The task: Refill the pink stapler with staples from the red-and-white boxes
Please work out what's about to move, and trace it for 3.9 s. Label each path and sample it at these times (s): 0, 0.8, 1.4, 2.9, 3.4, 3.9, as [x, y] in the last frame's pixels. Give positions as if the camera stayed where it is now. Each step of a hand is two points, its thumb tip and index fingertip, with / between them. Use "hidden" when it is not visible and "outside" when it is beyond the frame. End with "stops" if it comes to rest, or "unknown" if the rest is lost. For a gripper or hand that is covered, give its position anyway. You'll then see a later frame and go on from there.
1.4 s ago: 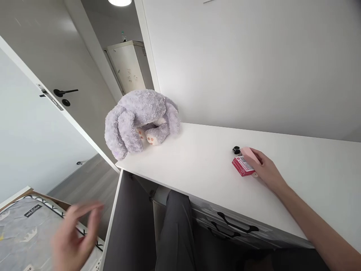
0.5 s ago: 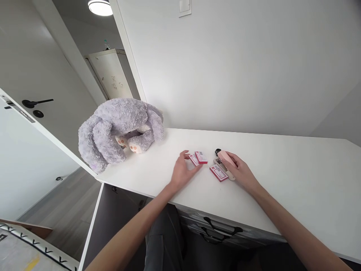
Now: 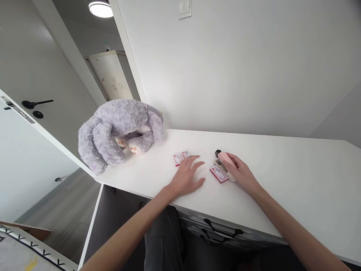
pink stapler: [226, 163] [225, 169] [224, 171] [226, 164] [234, 160] [223, 160]
red-and-white staple box: [219, 174] [178, 180] hidden [172, 164] stops
small black staple remover: [218, 153] [218, 153] [218, 153] [218, 153] [209, 148] hidden
left hand: [204, 179]/[204, 164] [186, 200]/[194, 190] [170, 200]/[172, 179] [196, 164]/[200, 155] [210, 161]/[214, 153] [196, 157]/[197, 150]
right hand: [224, 160]/[223, 154] [222, 164]/[221, 158] [220, 167]/[220, 160] [224, 159]/[223, 155] [235, 153]/[233, 151] [223, 157]/[221, 153]

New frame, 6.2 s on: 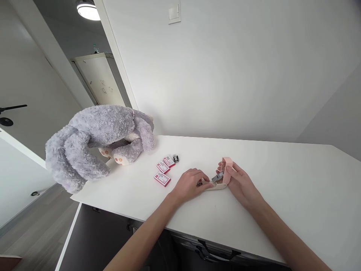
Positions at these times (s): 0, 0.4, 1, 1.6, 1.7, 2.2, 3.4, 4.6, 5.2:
pink stapler: [219, 178] [221, 178] [210, 170] [209, 171] [209, 171] [210, 171] [208, 170] stops
left hand: [214, 185]/[209, 183] [214, 189]/[209, 181] [201, 174]/[200, 170] [200, 173]/[200, 168] [201, 173]/[200, 168] [201, 178]/[206, 179] [202, 187]/[206, 193] stops
right hand: [228, 165]/[222, 162] [242, 160]/[237, 160] [238, 164]/[236, 163] [233, 171]/[229, 167] [232, 172]/[229, 168] [231, 172]/[226, 170] [224, 174]/[216, 168] [225, 173]/[220, 168] [222, 173]/[221, 171]

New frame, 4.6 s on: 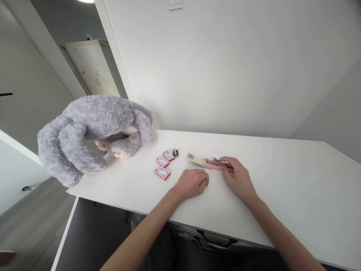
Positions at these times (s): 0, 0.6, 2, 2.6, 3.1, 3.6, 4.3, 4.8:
red-and-white staple box: [162, 172] [162, 172] [162, 172] [162, 172] [164, 172] [177, 178] [175, 176] [177, 178]
strip of metal staples: hidden hidden [227, 164] [217, 176] [215, 175] [215, 177] [204, 179] [197, 184]
left hand: [202, 180]/[205, 186] [202, 180]/[205, 186] [200, 177]/[204, 183] [196, 175]/[200, 177] [171, 174]/[162, 164] [182, 184]/[174, 169] [179, 181]/[177, 174] [182, 183]/[177, 174]
right hand: [225, 166]/[219, 162] [221, 166]/[221, 165] [226, 161]/[228, 162] [216, 170]/[213, 174] [215, 171]/[213, 174] [214, 172]/[212, 175] [202, 173]/[201, 176] [194, 180]/[189, 176]

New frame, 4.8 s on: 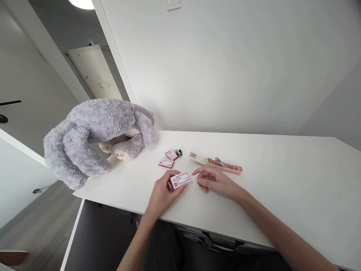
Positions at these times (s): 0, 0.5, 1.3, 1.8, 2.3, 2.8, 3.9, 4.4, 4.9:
red-and-white staple box: [180, 179] [181, 181] [187, 187] [192, 188] [199, 192] [205, 199] stops
strip of metal staples: [200, 184] [201, 188] hidden hidden [197, 184] [189, 189] hidden hidden hidden
left hand: [185, 184]/[180, 175] [186, 187]/[182, 176] [192, 194]/[189, 180] [181, 182]/[178, 175] [183, 183]/[184, 177] [187, 189]/[189, 182] [194, 194]/[196, 184] [193, 196]/[200, 183] [200, 203]/[199, 185]
right hand: [198, 181]/[192, 176] [196, 185]/[189, 180] [200, 176]/[197, 177] [200, 175]/[198, 177] [197, 181]/[194, 181] [192, 192]/[189, 188] [197, 179]/[193, 182] [197, 179]/[194, 182] [198, 177]/[194, 179]

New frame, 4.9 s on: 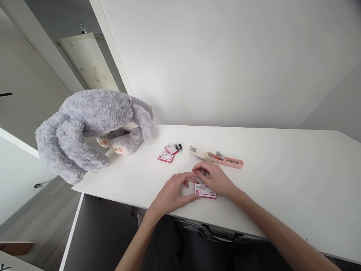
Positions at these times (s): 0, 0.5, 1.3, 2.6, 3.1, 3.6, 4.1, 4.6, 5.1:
pink stapler: [215, 158] [215, 158] [215, 158] [215, 158] [215, 158] [214, 156] [217, 151] [215, 148] [213, 141]
red-and-white staple box: [205, 191] [196, 181] [183, 167] [162, 164] stops
left hand: [199, 197]/[198, 179] [186, 179]/[186, 169] [176, 173]/[179, 167] [170, 174]/[173, 166] [177, 177]/[177, 171] [183, 180]/[186, 178] [192, 171]/[190, 163] [204, 139]/[203, 143] [197, 136]/[199, 138]
right hand: [197, 172]/[193, 174] [199, 167]/[196, 167] [199, 167]/[197, 165] [198, 174]/[193, 173] [198, 173]/[194, 174] [218, 162]/[215, 153] [220, 162]/[222, 145] [219, 161]/[222, 145] [212, 157]/[208, 155]

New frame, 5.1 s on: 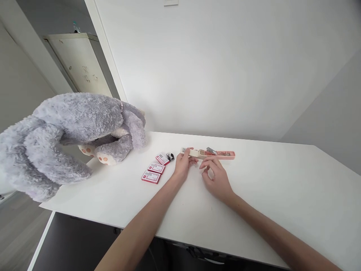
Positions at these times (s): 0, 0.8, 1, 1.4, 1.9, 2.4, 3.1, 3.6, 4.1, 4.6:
left hand: [191, 148]/[194, 149] [195, 148]/[199, 151] [196, 147]/[201, 152] [196, 145]/[205, 156] [195, 146]/[207, 157] [208, 153]/[209, 162] [217, 162]/[208, 165] [200, 149]/[199, 154] unknown
right hand: [206, 171]/[202, 169] [223, 150]/[222, 151] [223, 150]/[222, 153] [218, 154]/[216, 151] [214, 158]/[211, 156] [212, 161]/[209, 157] [213, 163]/[208, 155] [208, 164]/[206, 156] [207, 164]/[210, 168] [212, 167]/[212, 170]

